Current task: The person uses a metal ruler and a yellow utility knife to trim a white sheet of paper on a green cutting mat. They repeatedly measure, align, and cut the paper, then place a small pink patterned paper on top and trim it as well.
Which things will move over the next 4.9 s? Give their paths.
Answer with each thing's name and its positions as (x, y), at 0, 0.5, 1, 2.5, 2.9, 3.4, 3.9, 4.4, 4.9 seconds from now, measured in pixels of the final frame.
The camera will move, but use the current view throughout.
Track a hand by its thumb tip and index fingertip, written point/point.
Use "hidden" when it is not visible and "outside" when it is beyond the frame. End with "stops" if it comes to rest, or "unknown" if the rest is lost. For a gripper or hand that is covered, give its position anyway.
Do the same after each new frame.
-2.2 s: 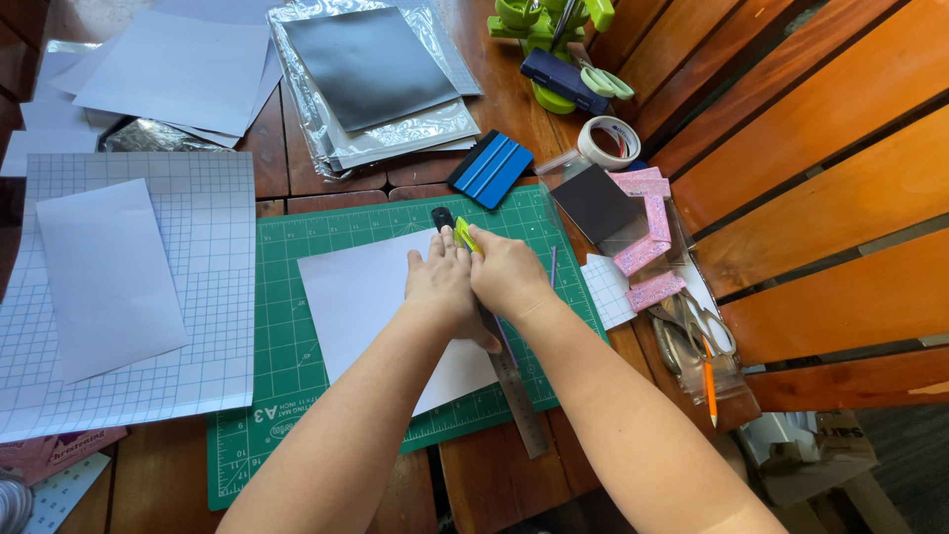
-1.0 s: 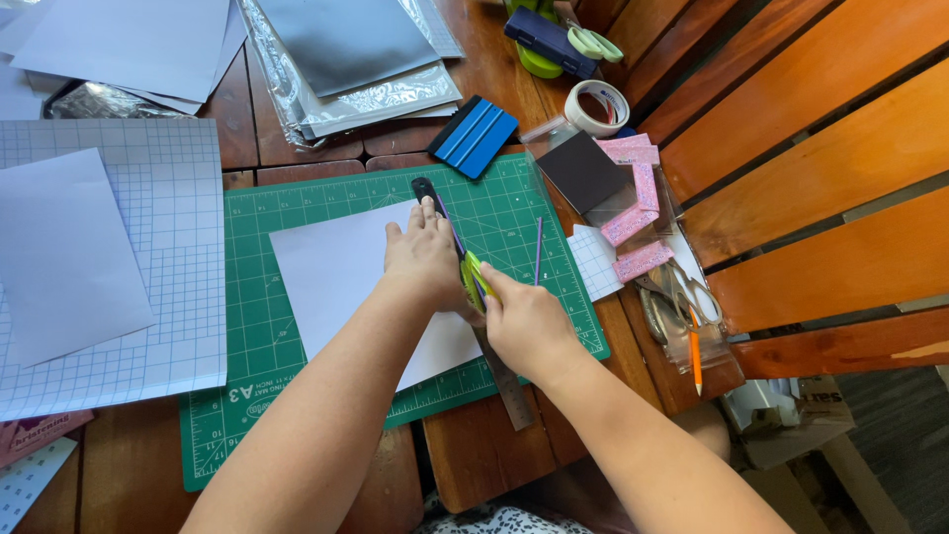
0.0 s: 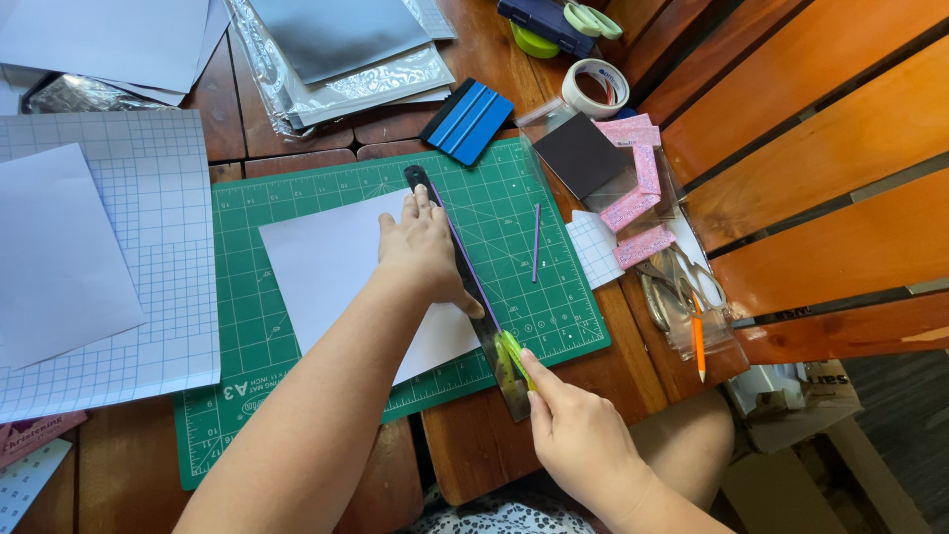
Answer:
yellow utility knife: (515, 359) (494, 226) (445, 194) (460, 249) (475, 280) (502, 332) (513, 359) (535, 296) (448, 194)
left hand: (484, 320)/(434, 202) (486, 320)/(433, 209) (473, 296)/(435, 204) (465, 294)/(433, 208) (480, 313)/(434, 209) (483, 317)/(434, 203) unknown
right hand: (535, 399)/(524, 354) (495, 251)/(487, 213) (455, 208)/(449, 184) (475, 264)/(464, 236) (493, 306)/(483, 274) (517, 364)/(510, 324) (529, 398)/(521, 353) (530, 324)/(523, 283) (456, 213)/(451, 184)

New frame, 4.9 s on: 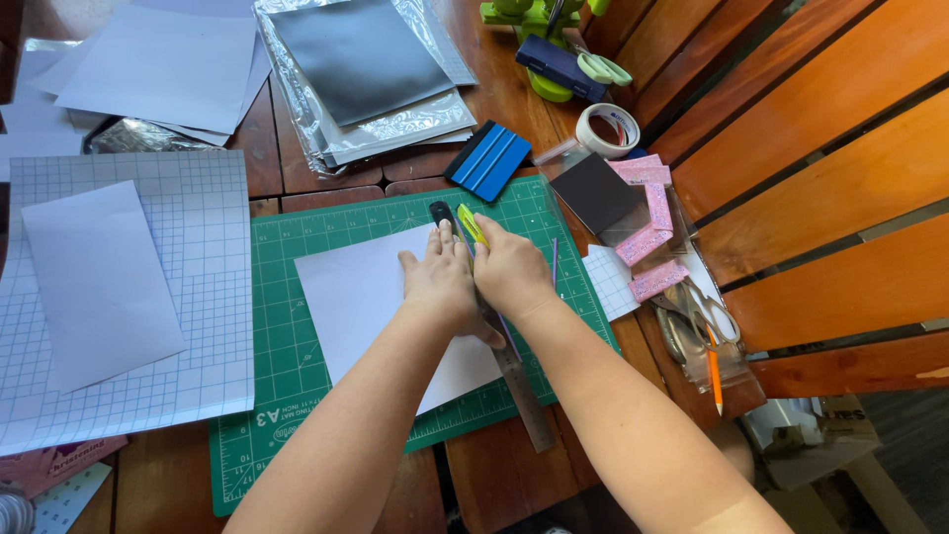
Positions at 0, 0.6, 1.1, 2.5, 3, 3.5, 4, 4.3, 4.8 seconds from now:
yellow utility knife: (473, 228) (463, 230) (479, 271) (541, 396) (564, 322) (485, 279) (487, 287) (507, 322) (550, 401)
left hand: (500, 345)/(459, 244) (483, 281)/(468, 241) (490, 316)/(459, 242) (508, 349)/(461, 238) (507, 347)/(459, 243) (487, 324)/(457, 242) (488, 317)/(458, 241) (505, 342)/(458, 242) (508, 350)/(459, 236)
right hand: (480, 247)/(475, 219) (479, 249)/(468, 223) (495, 285)/(483, 257) (562, 440)/(549, 392) (572, 349)/(569, 305) (497, 301)/(492, 264) (499, 310)/(493, 272) (526, 351)/(512, 313) (571, 440)/(555, 392)

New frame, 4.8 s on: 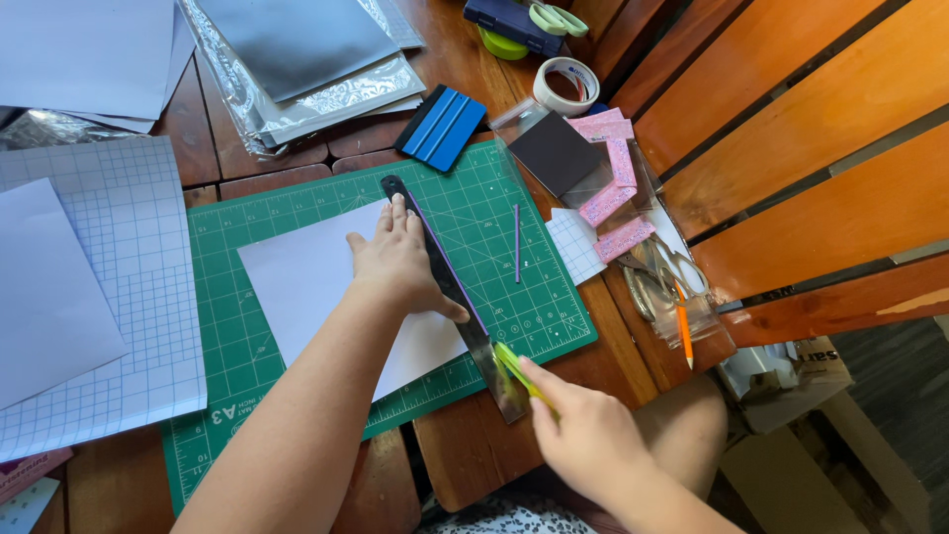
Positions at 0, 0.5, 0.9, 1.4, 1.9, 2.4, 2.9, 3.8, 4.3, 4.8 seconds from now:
yellow utility knife: (516, 371) (585, 242) (544, 229) (538, 254) stops
left hand: (470, 323)/(412, 210) (467, 321)/(409, 217) (467, 320)/(410, 216) (459, 317)/(410, 216) (454, 308)/(410, 216) (445, 303)/(410, 213) (468, 318)/(408, 217) (470, 318)/(411, 205) (467, 315)/(409, 210) (428, 249)/(402, 205)
right hand: (538, 408)/(520, 361) (586, 251)/(567, 273) (550, 261)/(555, 226) (460, 280)/(469, 261) (451, 280)/(453, 274) (451, 280)/(449, 273) (590, 286)/(597, 270) (797, 333)/(793, 325) (802, 340)/(800, 336) (497, 386)/(499, 327)

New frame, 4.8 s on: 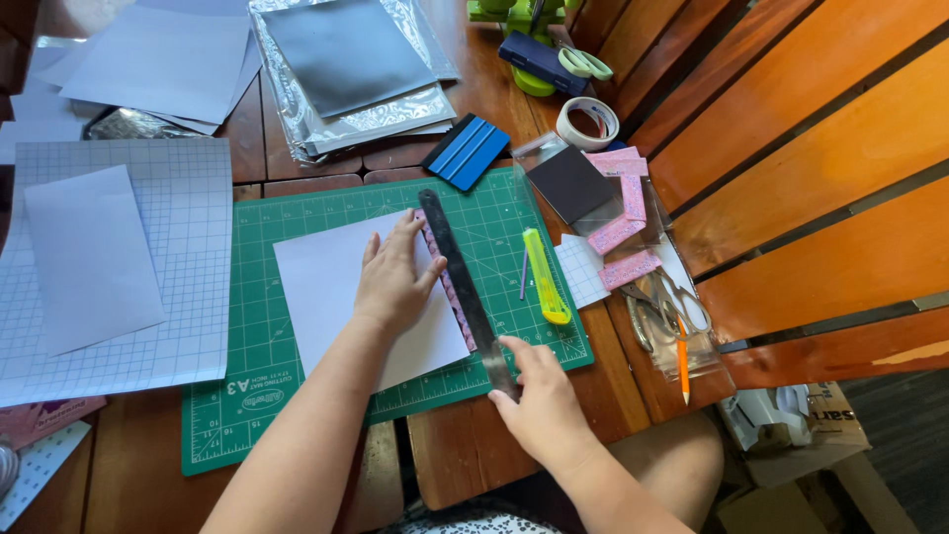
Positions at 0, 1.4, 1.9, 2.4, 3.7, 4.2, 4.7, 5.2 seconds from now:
metal ruler: (469, 300) (548, 284) (552, 287) (532, 292) (468, 316) stops
white sheet of paper: (369, 304) (347, 268) (362, 278) (350, 302) (346, 318) stops
pink patterned paper: (449, 289) hidden (464, 302) (451, 291) (463, 288) stops
left hand: (442, 260)/(423, 218) (442, 286)/(472, 257) (452, 318)/(473, 269) (433, 349)/(437, 293) (465, 315)/(439, 257) stops
right hand: (493, 396)/(501, 340) (544, 386)/(546, 367) (547, 389)/(550, 369) (538, 394)/(538, 373) (514, 397)/(505, 355) stops

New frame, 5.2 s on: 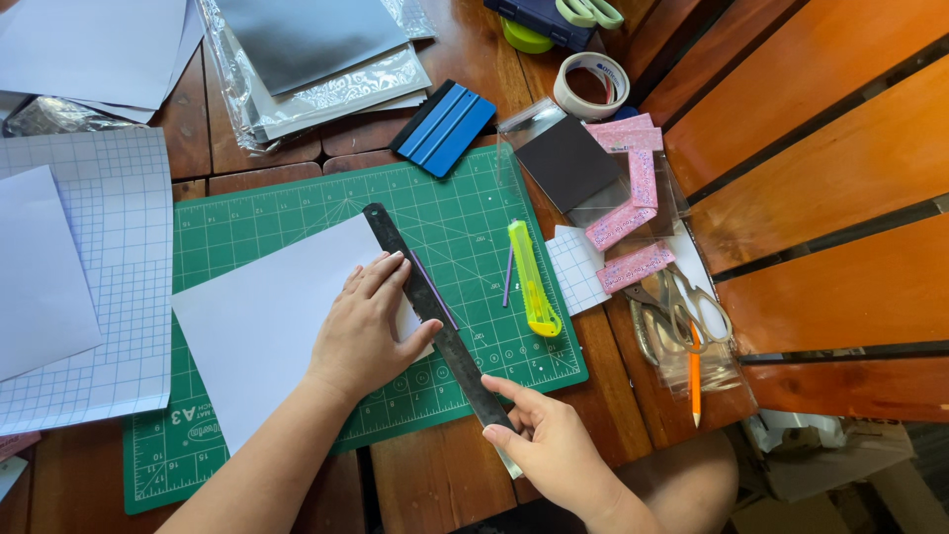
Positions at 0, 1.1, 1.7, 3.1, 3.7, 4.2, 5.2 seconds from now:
yellow utility knife: (532, 279) (532, 279) (532, 279) (532, 279) (532, 279) (529, 262) (467, 272)
right hand: (489, 430)/(482, 378) (488, 432)/(483, 380) (488, 431)/(483, 379) (491, 429)/(484, 377) (495, 428)/(487, 385) (527, 296)/(545, 255) (472, 295)/(475, 265)

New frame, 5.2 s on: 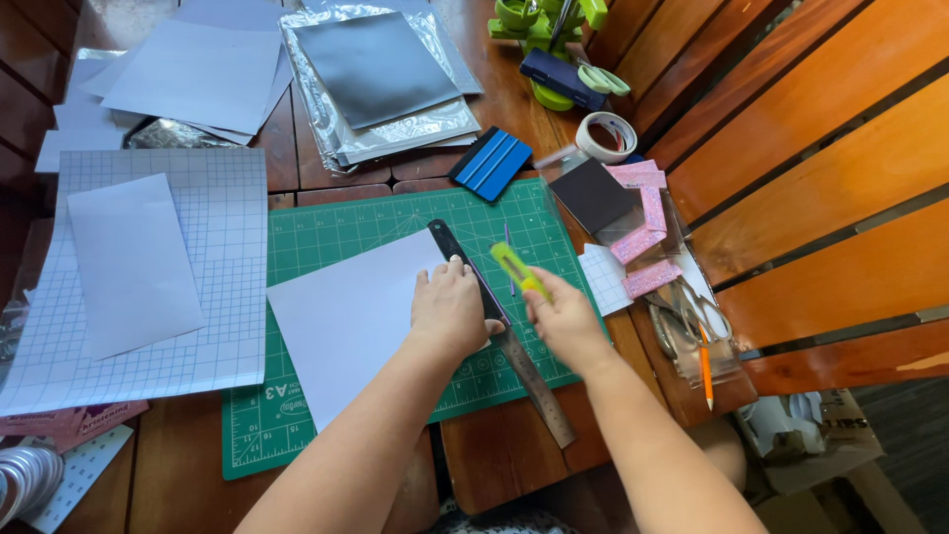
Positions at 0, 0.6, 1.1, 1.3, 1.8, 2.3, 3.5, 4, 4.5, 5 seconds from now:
yellow utility knife: (522, 274) (488, 276) (482, 276) (482, 276) (490, 288) (505, 310) (498, 274) (483, 279) (489, 287) (520, 332)
left hand: (499, 329)/(464, 269) (495, 325)/(467, 267) (488, 320)/(467, 266) (489, 324)/(467, 267) (487, 311)/(468, 266) (496, 328)/(466, 269) (500, 327)/(467, 266) (489, 321)/(468, 268) (489, 322)/(467, 267) (497, 327)/(466, 268)
right hand: (528, 292)/(527, 270) (502, 294)/(491, 261) (496, 291)/(482, 263) (499, 291)/(483, 263) (508, 304)/(492, 274) (524, 330)/(508, 297) (511, 297)/(503, 263) (500, 291)/(486, 263) (508, 299)/(491, 274) (544, 351)/(524, 324)

